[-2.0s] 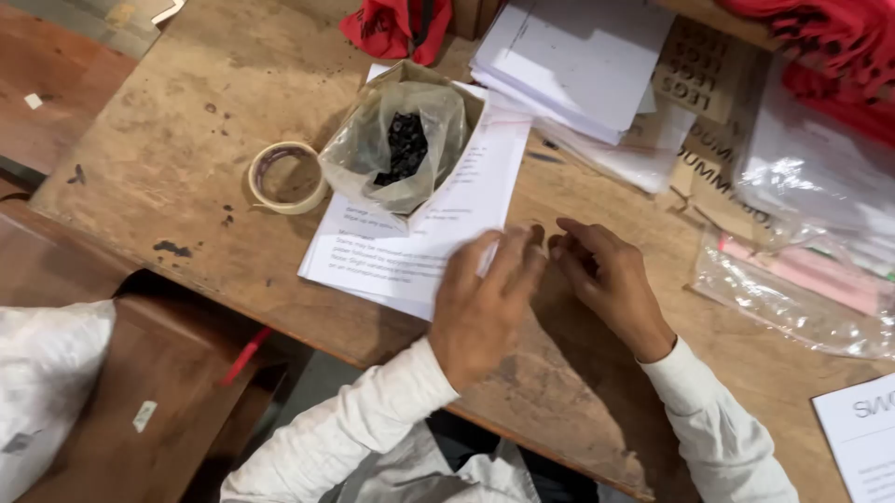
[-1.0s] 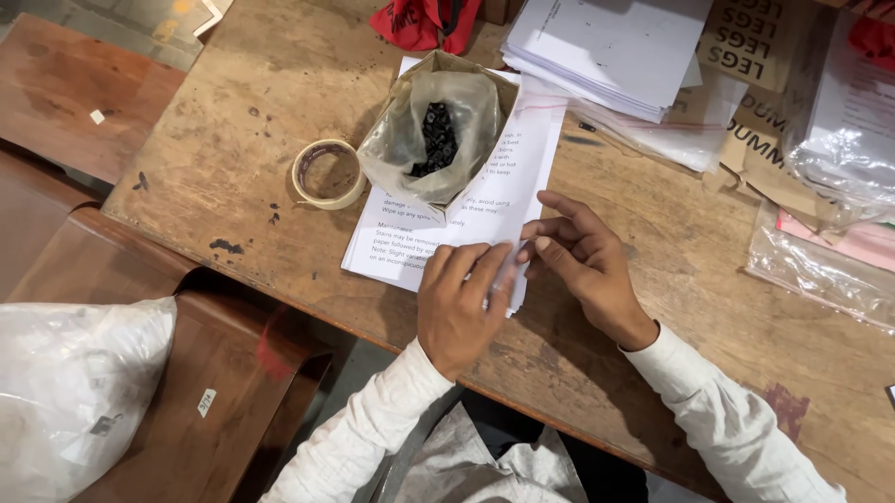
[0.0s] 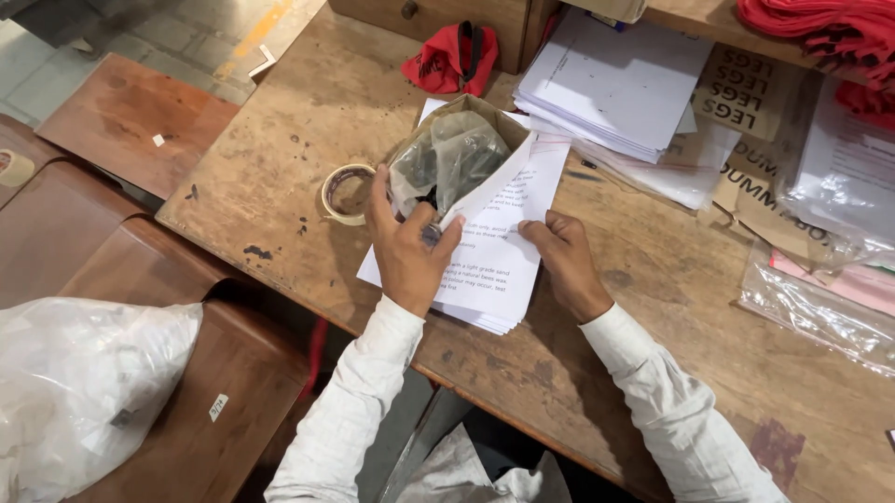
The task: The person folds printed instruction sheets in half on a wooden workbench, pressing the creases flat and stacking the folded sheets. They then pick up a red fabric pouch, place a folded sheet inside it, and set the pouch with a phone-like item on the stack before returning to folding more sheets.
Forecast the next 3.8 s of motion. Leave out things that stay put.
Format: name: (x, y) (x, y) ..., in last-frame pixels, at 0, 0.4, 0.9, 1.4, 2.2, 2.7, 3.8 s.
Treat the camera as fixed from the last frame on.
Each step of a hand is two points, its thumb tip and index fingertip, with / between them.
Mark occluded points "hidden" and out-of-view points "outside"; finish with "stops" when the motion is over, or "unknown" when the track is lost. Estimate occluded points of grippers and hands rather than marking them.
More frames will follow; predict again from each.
printed wood care sheet: (492, 224) (496, 243) (629, 363) (865, 458) outside outside outside
left hand: (462, 222)/(433, 223) (452, 215)/(426, 216) (510, 262)/(491, 225) (706, 344)/(730, 303) outside outside outside
right hand: (525, 226)/(511, 230) (546, 243)/(533, 244) (686, 391)/(669, 385) (778, 468)/(799, 475) outside outside outside

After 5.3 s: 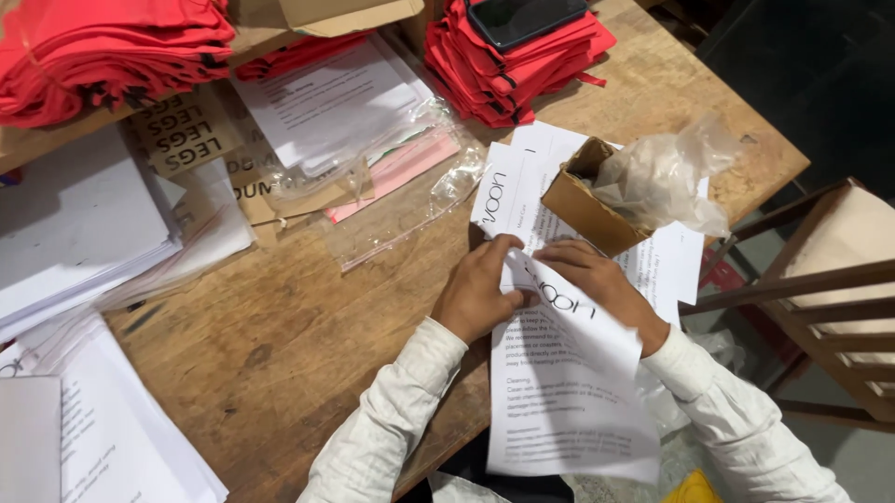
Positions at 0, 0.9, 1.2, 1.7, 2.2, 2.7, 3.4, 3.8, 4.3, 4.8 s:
printed wood care sheet: (571, 370) (639, 286) (644, 303) (591, 310) (519, 397) (419, 442) (363, 347) (367, 402) (360, 423) (340, 479)
printed metal care sheet: (545, 217) (541, 220) (573, 216) (541, 221) (467, 315) (403, 252) (447, 472) (416, 317) (452, 335) (423, 379)
brown cardboard box with clear bag: (622, 193) (648, 179) (671, 176) (655, 173) (602, 206) stops
left hand: (531, 298)/(520, 246) (513, 281)/(509, 267) (522, 289)/(510, 269) (482, 319)/(472, 297) (415, 396)/(399, 370) (323, 413)/(291, 380) (296, 335)/(233, 307) (293, 339)/(215, 311) (369, 394)/(308, 334) (331, 368)/(284, 334)
right hand: (555, 298)/(539, 264) (619, 238)/(670, 204) (632, 212)/(695, 190) (624, 222)/(701, 184) (441, 287)/(389, 251) (403, 199)/(404, 193) (376, 428)/(309, 413) (397, 306)/(377, 286) (399, 266)/(397, 259) (416, 305)/(413, 305)

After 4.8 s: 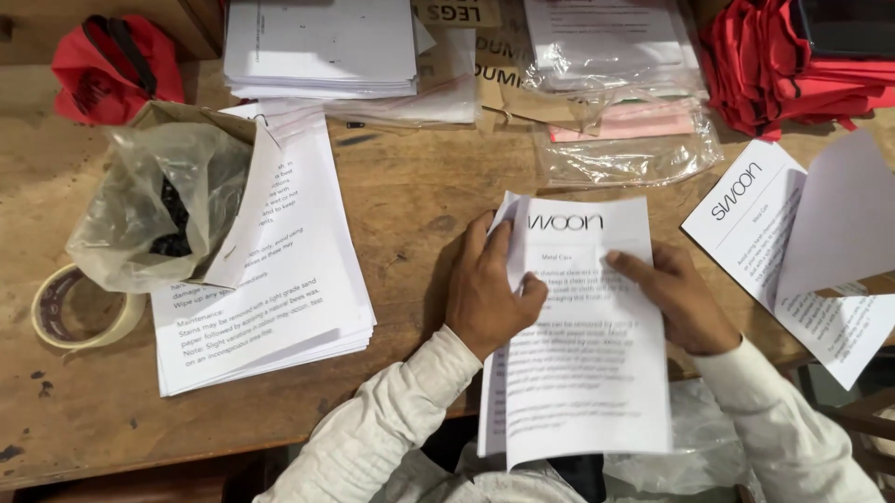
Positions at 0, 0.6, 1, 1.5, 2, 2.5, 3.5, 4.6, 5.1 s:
printed wood care sheet: (496, 370) (524, 381) (510, 380) (503, 372) (482, 355) (479, 361) hidden hidden hidden
printed metal care sheet: (585, 328) (570, 307) (569, 312) (560, 304) (539, 286) (535, 289) (537, 228) (501, 262) (488, 288)
left hand: (531, 274)/(504, 221) (491, 237)/(466, 190) (492, 236)/(483, 206) (483, 231)/(480, 206) (444, 213)/(442, 195) (448, 213)/(443, 195) (471, 224)/(443, 189) (436, 209)/(434, 175) (443, 212)/(444, 176)
right hand: (617, 261)/(602, 259) (610, 255)/(620, 265) (609, 261)/(616, 267) (570, 282)/(598, 216) (462, 190)/(455, 154) (450, 176)/(447, 162) (465, 104)/(464, 108) (434, 93)/(420, 72) (284, 70)/(252, 31)

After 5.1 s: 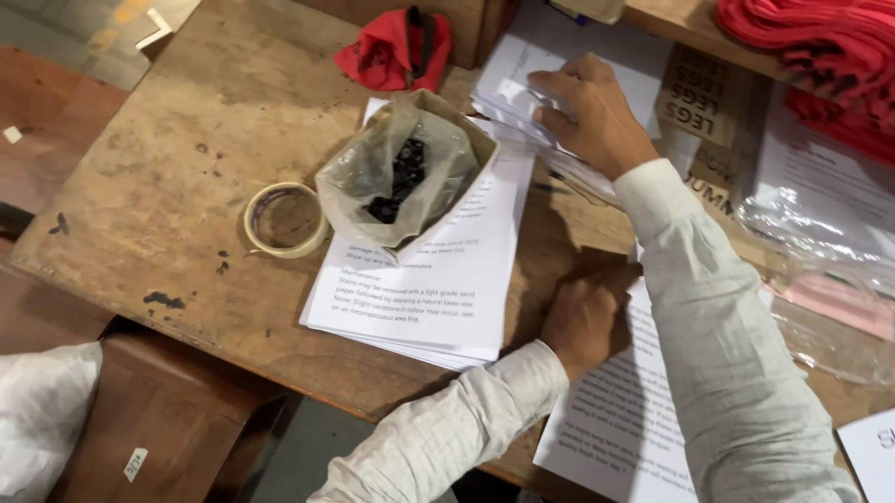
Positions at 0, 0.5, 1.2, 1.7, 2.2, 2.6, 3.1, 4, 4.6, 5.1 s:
printed metal care sheet: (636, 391) (604, 389) (595, 393) (596, 396) (594, 396) (604, 398) (610, 381) (646, 406) (656, 363) (585, 398)
assembly diagram sheet: (573, 70) (563, 57) (570, 55) (572, 55) (574, 59) (569, 55) (570, 37) (682, 253) (707, 458) (666, 380)
left hand: (621, 299)/(640, 268) (613, 312)/(622, 281) (631, 315)/(618, 295) (632, 317)/(616, 298) (616, 302)/(614, 298) (610, 319)/(609, 317) (610, 306)/(627, 274) (637, 310)/(634, 288) (647, 294)/(620, 265) (654, 305)/(640, 286)
right hand: (541, 117)/(535, 78) (477, 106)/(460, 65) (481, 104)/(467, 69) (482, 106)/(467, 73) (488, 94)/(489, 63) (547, 83)/(538, 58) (584, 76)/(578, 61) (700, 339)/(630, 290) (694, 489)/(639, 419) (643, 364)/(669, 292)

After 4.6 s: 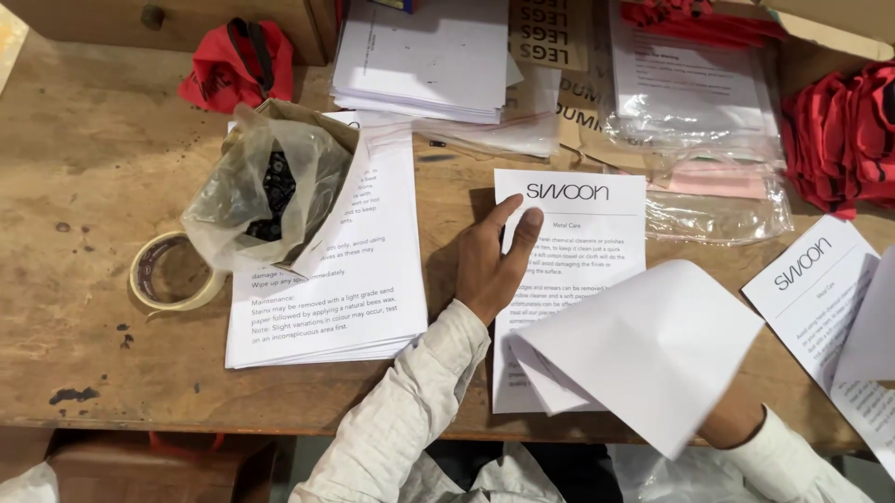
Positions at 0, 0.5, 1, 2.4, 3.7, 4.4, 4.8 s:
printed metal care sheet: (568, 279) (516, 332) (509, 324) (642, 204) hidden hidden hidden
assembly diagram sheet: (646, 349) (600, 292) (598, 297) (575, 289) (579, 282) (598, 265) (594, 265)
left hand: (536, 219)/(517, 202) (546, 227)/(540, 216) (535, 227)/(531, 204) (522, 213)/(510, 183) (511, 213)/(502, 229) (515, 218)/(516, 211) (515, 225)/(515, 211)
right hand: (638, 378)/(578, 335) (560, 284)/(570, 213) (577, 198)/(581, 153) (531, 174)/(523, 149) (649, 259)/(644, 225) (650, 255)/(668, 217) (649, 258)/(663, 223)

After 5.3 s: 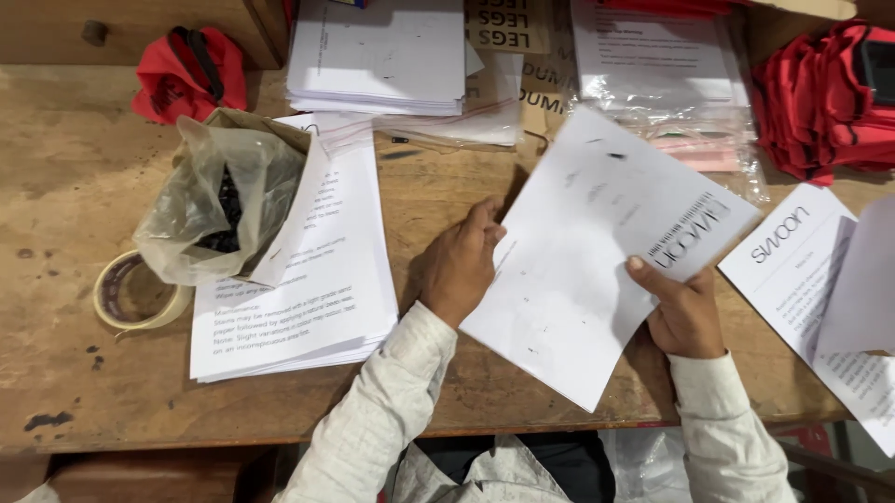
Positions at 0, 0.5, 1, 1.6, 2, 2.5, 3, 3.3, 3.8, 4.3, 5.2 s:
printed wood care sheet: hidden hidden (574, 307) (566, 309) (563, 310) (561, 310) (558, 313) (555, 308) (562, 300) (577, 316) (622, 278)
assembly diagram sheet: (594, 254) (659, 264) hidden hidden hidden hidden hidden hidden hidden hidden hidden
left hand: (499, 231)/(494, 203) (512, 260)/(513, 240) (501, 257)/(499, 231) (497, 259)/(501, 247) (499, 257)/(500, 244) (494, 258)/(499, 249) (490, 267)/(496, 258) (491, 267)/(496, 255) (495, 267)/(499, 253) (501, 264)/(506, 239) (576, 329)/(590, 302)
right hand: (632, 265)/(645, 233) (686, 297)/(703, 286) (644, 355)/(609, 323) (618, 363)/(583, 338) (611, 368)/(580, 341) (627, 422)/(585, 348) (553, 288)/(560, 229) (557, 279)/(568, 227) (601, 338)/(611, 285) (659, 334)/(687, 261) (684, 327)/(681, 284)

